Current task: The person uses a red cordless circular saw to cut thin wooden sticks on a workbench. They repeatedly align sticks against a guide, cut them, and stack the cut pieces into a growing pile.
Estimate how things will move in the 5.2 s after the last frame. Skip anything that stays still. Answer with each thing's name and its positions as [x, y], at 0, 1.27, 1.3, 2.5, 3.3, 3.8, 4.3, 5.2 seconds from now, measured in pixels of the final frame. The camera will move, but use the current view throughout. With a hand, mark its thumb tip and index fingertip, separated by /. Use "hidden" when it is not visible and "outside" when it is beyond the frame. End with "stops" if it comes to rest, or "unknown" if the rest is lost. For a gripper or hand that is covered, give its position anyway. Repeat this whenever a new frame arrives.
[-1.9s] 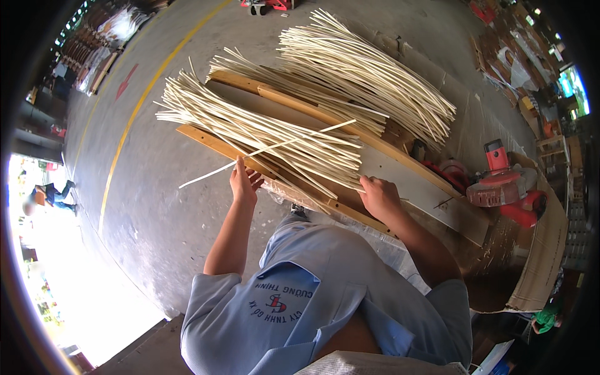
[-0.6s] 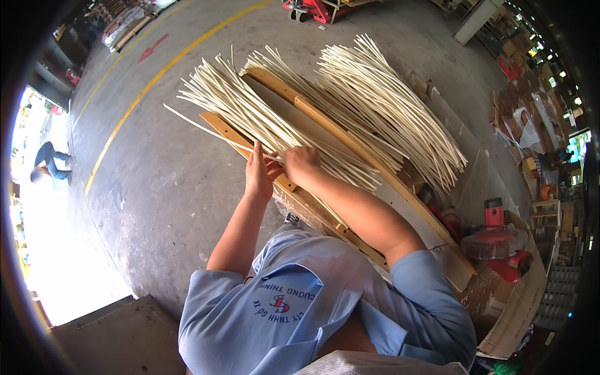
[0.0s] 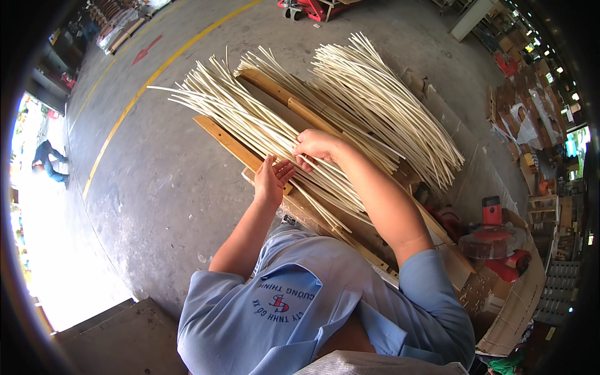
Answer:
bunch of thin pale sticks: [272, 145] [272, 164] [272, 164] [449, 123] [506, 222] [488, 160] [495, 135] [400, 212]
left hand: [268, 154]/[276, 157] [258, 163]/[266, 161] [257, 164]/[265, 161] [314, 196]/[348, 161] [303, 208]/[337, 178] [482, 226]/[487, 192] [485, 230]/[489, 221] [379, 198]/[387, 183]
right hand: [289, 153]/[292, 156] [300, 170]/[301, 170] [301, 170]/[301, 171] [429, 165]/[425, 180] [447, 200]/[436, 211] [427, 198]/[421, 201] [414, 207]/[414, 206] [419, 234]/[417, 235]

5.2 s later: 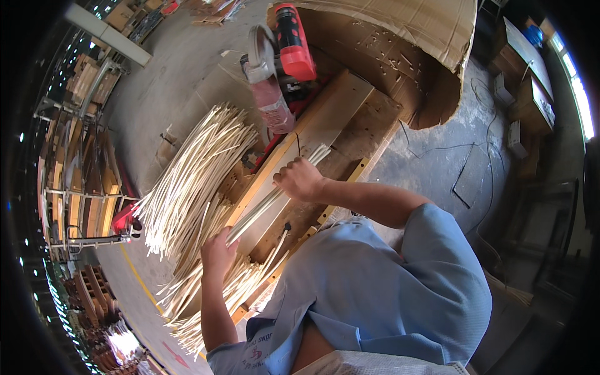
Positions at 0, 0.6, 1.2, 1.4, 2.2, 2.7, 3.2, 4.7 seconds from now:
bunch of thin pale sticks: [255, 214] [254, 207] [254, 209] [252, 209] [244, 211] [240, 222] stops
left hand: [240, 241]/[229, 228] [243, 226]/[241, 227] [243, 225]/[240, 225] [241, 222]/[238, 226] [234, 221]/[219, 220] [284, 175]/[285, 162] stops
right hand: [281, 184]/[284, 183] [292, 191]/[279, 167] [291, 190]/[285, 162] [290, 189]/[283, 160] [290, 188]/[284, 161] [290, 188]/[285, 157] [294, 186]/[288, 159] [307, 135]/[305, 134]

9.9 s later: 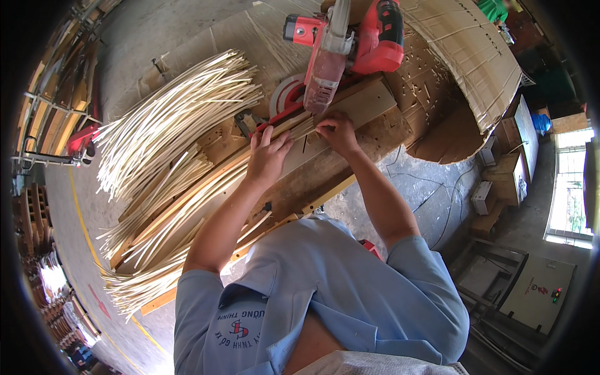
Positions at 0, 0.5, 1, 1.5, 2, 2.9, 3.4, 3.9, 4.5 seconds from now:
red circular saw: [339, 46] [339, 46] [339, 46] [339, 46] [339, 46] [339, 46] [333, 45] [335, 52] [335, 71]
right hand: [316, 129]/[318, 125] [315, 129]/[319, 125] [310, 130]/[321, 131] [307, 131]/[324, 135] [307, 134]/[325, 136] [313, 117]/[321, 130] [361, 10]/[361, 20] [373, 14]/[383, 14] [353, 72]/[375, 78]

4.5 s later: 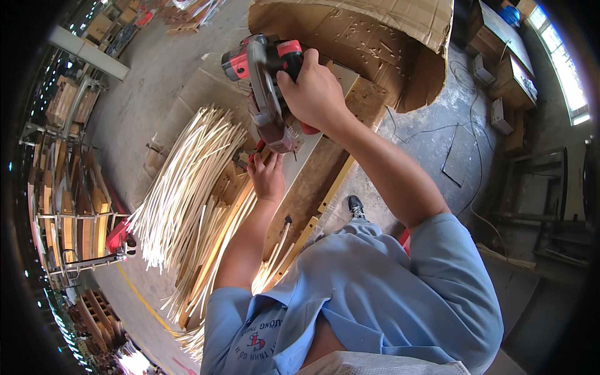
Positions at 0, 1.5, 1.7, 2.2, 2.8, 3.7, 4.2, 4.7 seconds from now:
bunch of thin pale sticks: [240, 216] [237, 229] [237, 230] [237, 228] [233, 226] [228, 249] [185, 254] [174, 203]
red circular saw: [269, 84] [273, 96] [274, 97] [276, 97] [265, 77] [277, 56] stops
left hand: [278, 165]/[280, 151] [280, 166]/[284, 154] [280, 166]/[284, 154] [280, 162]/[283, 151] [277, 164]/[280, 151] [259, 186]/[256, 173] [259, 253]/[251, 243] [251, 271]/[242, 263]
right hand: [281, 76]/[306, 69] [294, 111]/[315, 94] [295, 114]/[315, 96] [300, 123]/[317, 103] [273, 45]/[300, 40] [281, 167]/[271, 164] [247, 172]/[241, 165] [209, 167]/[213, 146]

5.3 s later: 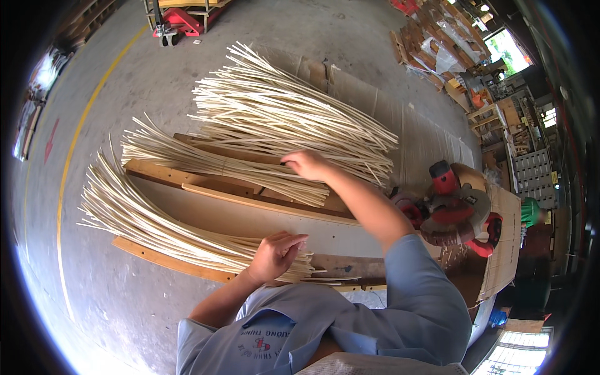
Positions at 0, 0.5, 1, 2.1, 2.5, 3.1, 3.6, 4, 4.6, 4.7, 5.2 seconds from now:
bunch of thin pale sticks: hidden hidden hidden [243, 269] [232, 267] [236, 275] [237, 279] [239, 280] [234, 274] stops
left hand: [297, 244]/[306, 236] [289, 238]/[297, 229] [274, 229]/[280, 219] [215, 280]/[221, 272] [246, 272]/[254, 268] [248, 266]/[252, 260] [246, 269]/[252, 262] [245, 273]/[254, 267] [248, 262]/[251, 264] stops
right hand: [286, 165]/[282, 159] [285, 170]/[295, 170] [312, 212]/[317, 210] [325, 277]/[325, 273] [309, 278]/[315, 272] [310, 292]/[312, 286] [302, 286]/[304, 282] [272, 274]/[274, 267] [271, 267]/[275, 264] stops

